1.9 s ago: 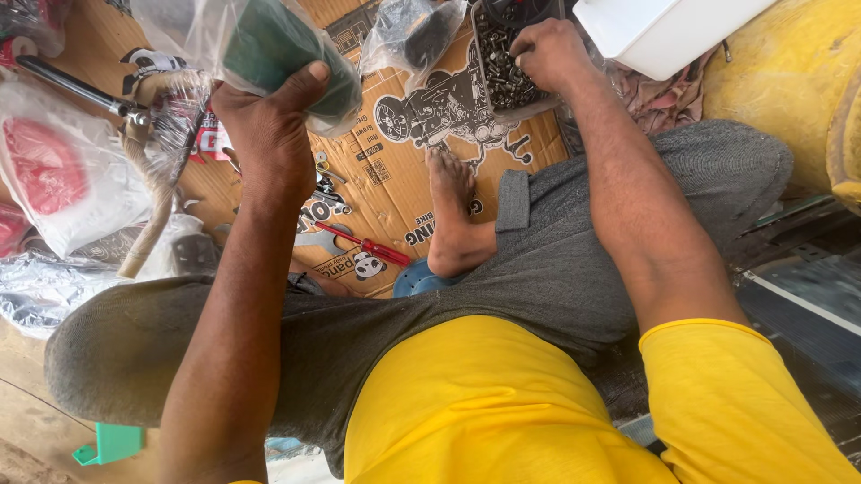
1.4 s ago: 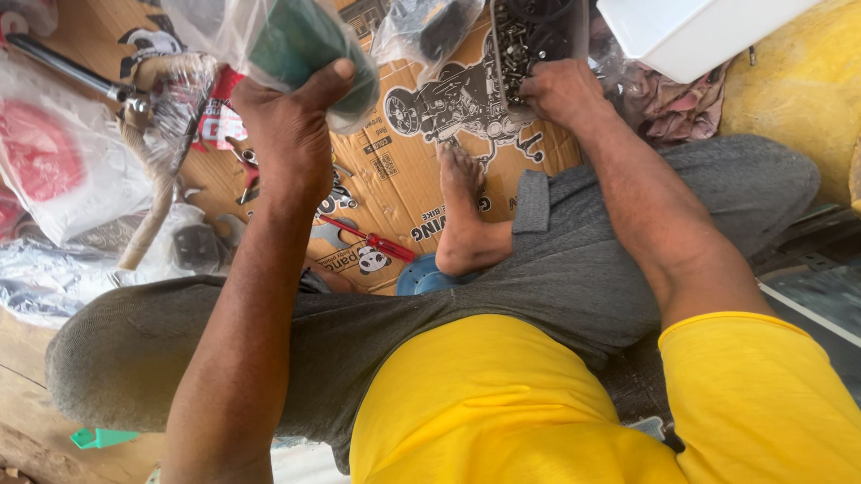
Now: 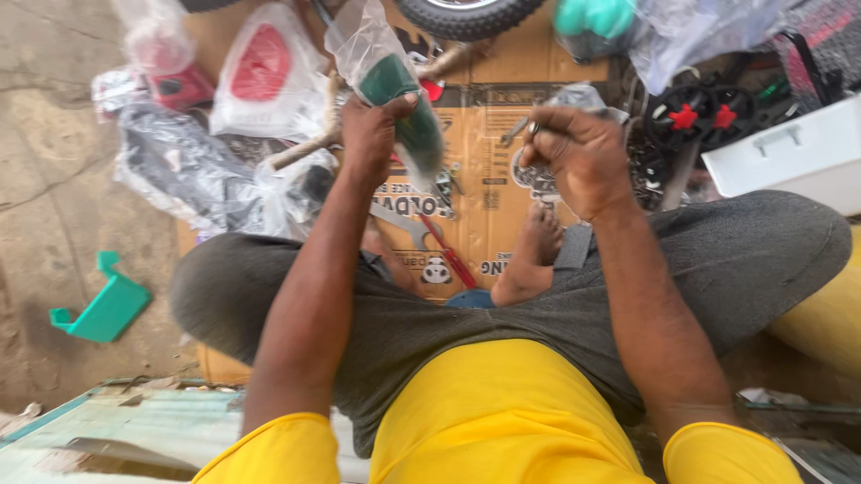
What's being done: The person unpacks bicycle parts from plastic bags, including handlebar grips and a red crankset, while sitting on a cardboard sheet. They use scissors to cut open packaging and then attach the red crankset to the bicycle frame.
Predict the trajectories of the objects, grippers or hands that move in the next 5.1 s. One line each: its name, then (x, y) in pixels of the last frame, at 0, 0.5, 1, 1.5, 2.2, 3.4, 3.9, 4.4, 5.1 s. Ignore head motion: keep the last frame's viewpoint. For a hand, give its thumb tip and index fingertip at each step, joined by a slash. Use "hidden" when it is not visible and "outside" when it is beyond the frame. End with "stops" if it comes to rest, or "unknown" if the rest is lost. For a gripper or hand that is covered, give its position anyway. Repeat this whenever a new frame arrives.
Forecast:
green mudguard in clear plastic bag: (397, 101) (435, 91) (404, 94) (404, 112) stops
children's bicycle with black tyres and red wheel discs: (464, 11) (464, 11) (464, 11) (464, 11) (464, 11) (464, 11) (464, 11) (464, 11) outside
small metal bolt: (533, 128) (518, 93) (465, 123) (464, 130) hidden hidden hidden hidden hidden
left hand: (410, 99)/(403, 84) (401, 79)/(390, 81) (459, 122)/(463, 139) (462, 128)/(458, 147) (457, 135)/(452, 152) (502, 77)/(505, 100) (430, 4)/(420, 6) (320, 35)/(315, 29) (283, 67)/(243, 24)
right hand: (535, 130)/(529, 116) (521, 100)/(521, 88) (473, 127)/(469, 123) (475, 133)/(473, 126) (476, 132)/(471, 138) (526, 44)/(530, 42) outside (446, 79)/(448, 83) (479, 127)/(482, 127)

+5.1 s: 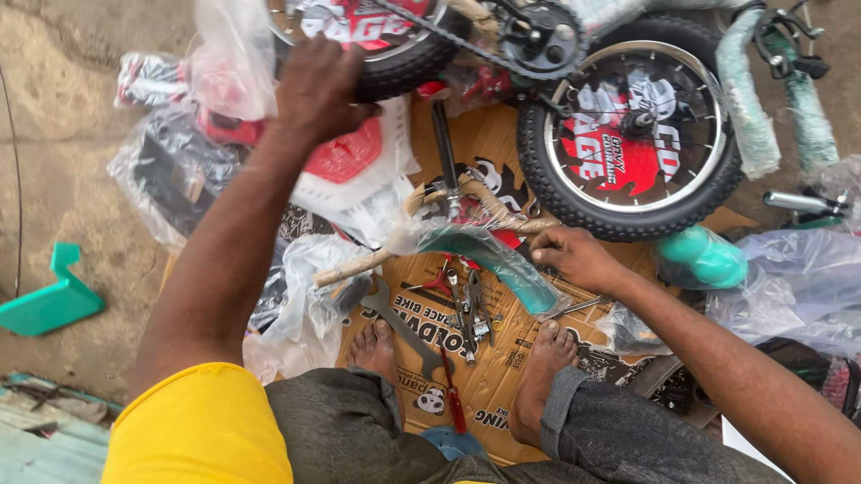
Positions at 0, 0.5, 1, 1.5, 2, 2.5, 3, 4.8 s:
children's bicycle with black tyres and red wheel discs: (538, 40) (512, 40) (522, 34) (536, 39) (545, 112) (531, 134) (565, 119) (671, 464)
right hand: (536, 257)/(537, 253) (508, 182)/(507, 176) (462, 3)/outside (462, 2)/(467, 11) (518, 78)/(523, 75) (436, 230)/(435, 225) (440, 184)/(426, 169) (493, 330)/(485, 297)

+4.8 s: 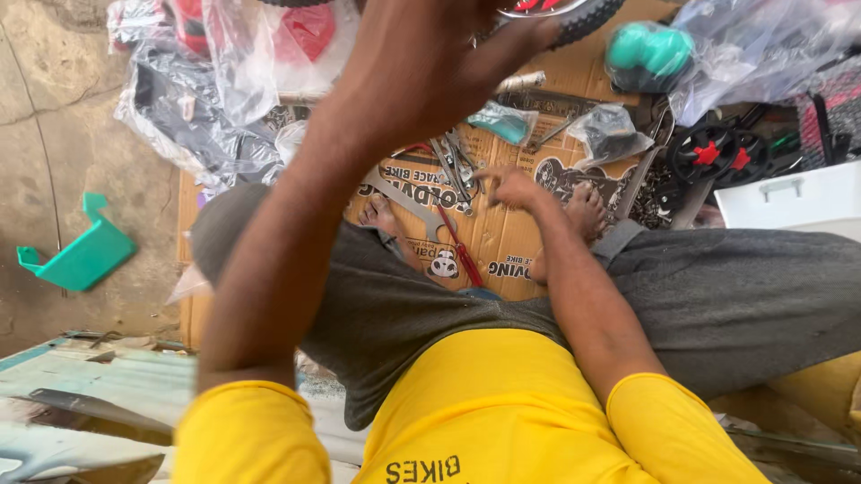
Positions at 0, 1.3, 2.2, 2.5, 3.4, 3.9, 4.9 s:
green mudguard in clear plastic bag: (498, 121) (512, 33) (444, 25) (438, 20) (438, 26) (440, 30) (466, 143)
children's bicycle with black tyres and red wheel discs: (552, 16) outside stops
left hand: (511, 51)/(473, 43) (486, 65)/(498, 70) outside (465, 17)/outside (462, 10)/outside (449, 9)/outside (473, 157)/(469, 129)

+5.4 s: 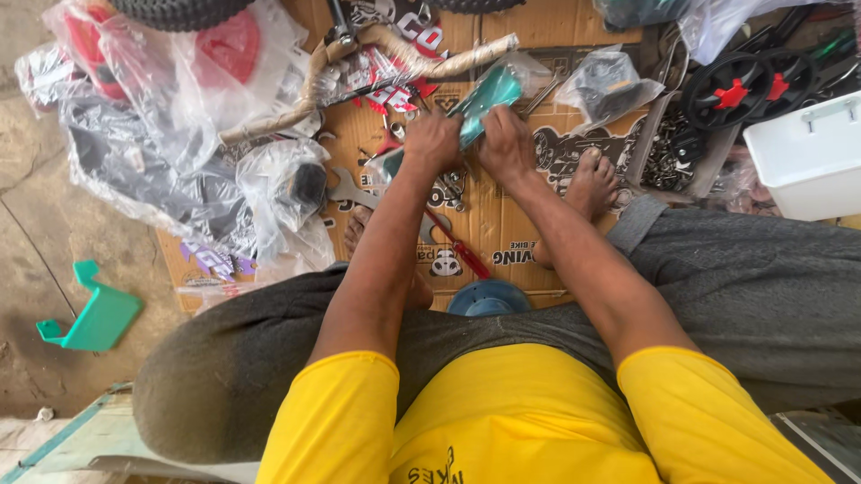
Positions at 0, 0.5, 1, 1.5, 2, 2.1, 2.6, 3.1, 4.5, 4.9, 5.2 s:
green mudguard in clear plastic bag: (464, 121) (467, 115) (468, 111) (468, 114) (466, 120) (466, 119) (467, 128) (472, 147) (471, 164) stops
black wire mudguard stay: hidden hidden hidden (491, 96) (514, 101) (519, 93) (529, 90) (531, 87) (526, 94) stops
left hand: (459, 147)/(459, 120) (451, 138)/(449, 123) (452, 135)/(452, 119) (450, 140)/(450, 125) (452, 144)/(450, 130) (453, 144)/(450, 131) (463, 137)/(454, 120) (475, 98)/(467, 90) (472, 103)/(468, 109) stops
right hand: (480, 129)/(472, 115) (399, 187)/(404, 166) (557, 170)/(560, 162) (492, 95)/(498, 98) (501, 90)/(500, 85) (502, 83)/(500, 80) (502, 80)/(503, 81) (510, 83)/(513, 73) (477, 109)/(481, 111) (491, 117)/(483, 108) (488, 109)/(488, 106)

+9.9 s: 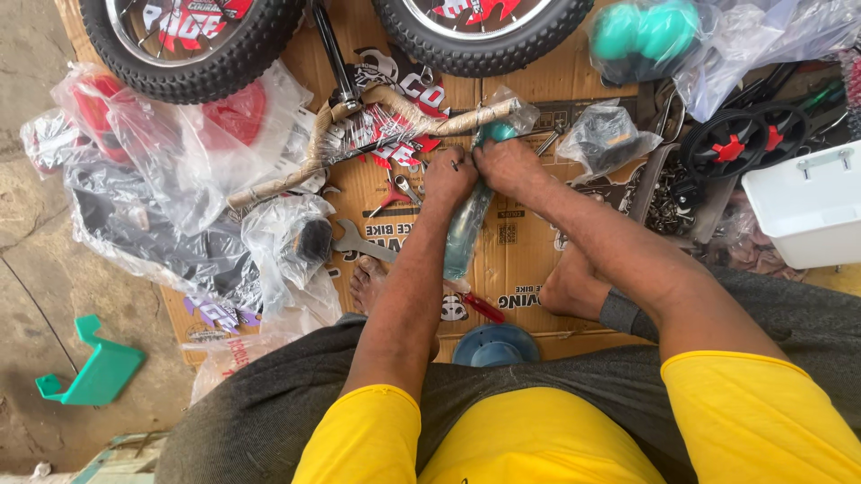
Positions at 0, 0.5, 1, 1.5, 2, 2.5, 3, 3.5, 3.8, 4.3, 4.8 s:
green mudguard in clear plastic bag: (474, 204) (471, 203) (471, 207) (473, 204) (484, 171) (454, 148) (400, 158) (364, 98) (363, 114) (335, 124) (385, 111)
black wire mudguard stay: (525, 134) (523, 133) (523, 137) (530, 133) (563, 120) (554, 89) (534, 87) (513, 86) (508, 96) (458, 96) (415, 96)
left hand: (470, 152)/(466, 159) (469, 152)/(466, 158) (470, 151)/(467, 158) (472, 150)/(468, 155) (487, 115)/(477, 123) (444, 161)/(418, 79) (346, 93)/(344, 75) (335, 70)/(320, 42) (358, 109)/(340, 82) (278, 110)/(265, 92) (328, 101)/(315, 91)
right hand: (488, 163)/(488, 154) (488, 161)/(487, 154) (484, 161)/(484, 153) (488, 160)/(489, 156) (491, 141)/(503, 132) (445, 138)/(434, 130) (422, 175)/(418, 133) (409, 150)/(385, 87) (400, 189)/(380, 109) (486, 98)/(502, 78) (446, 213)/(446, 163)

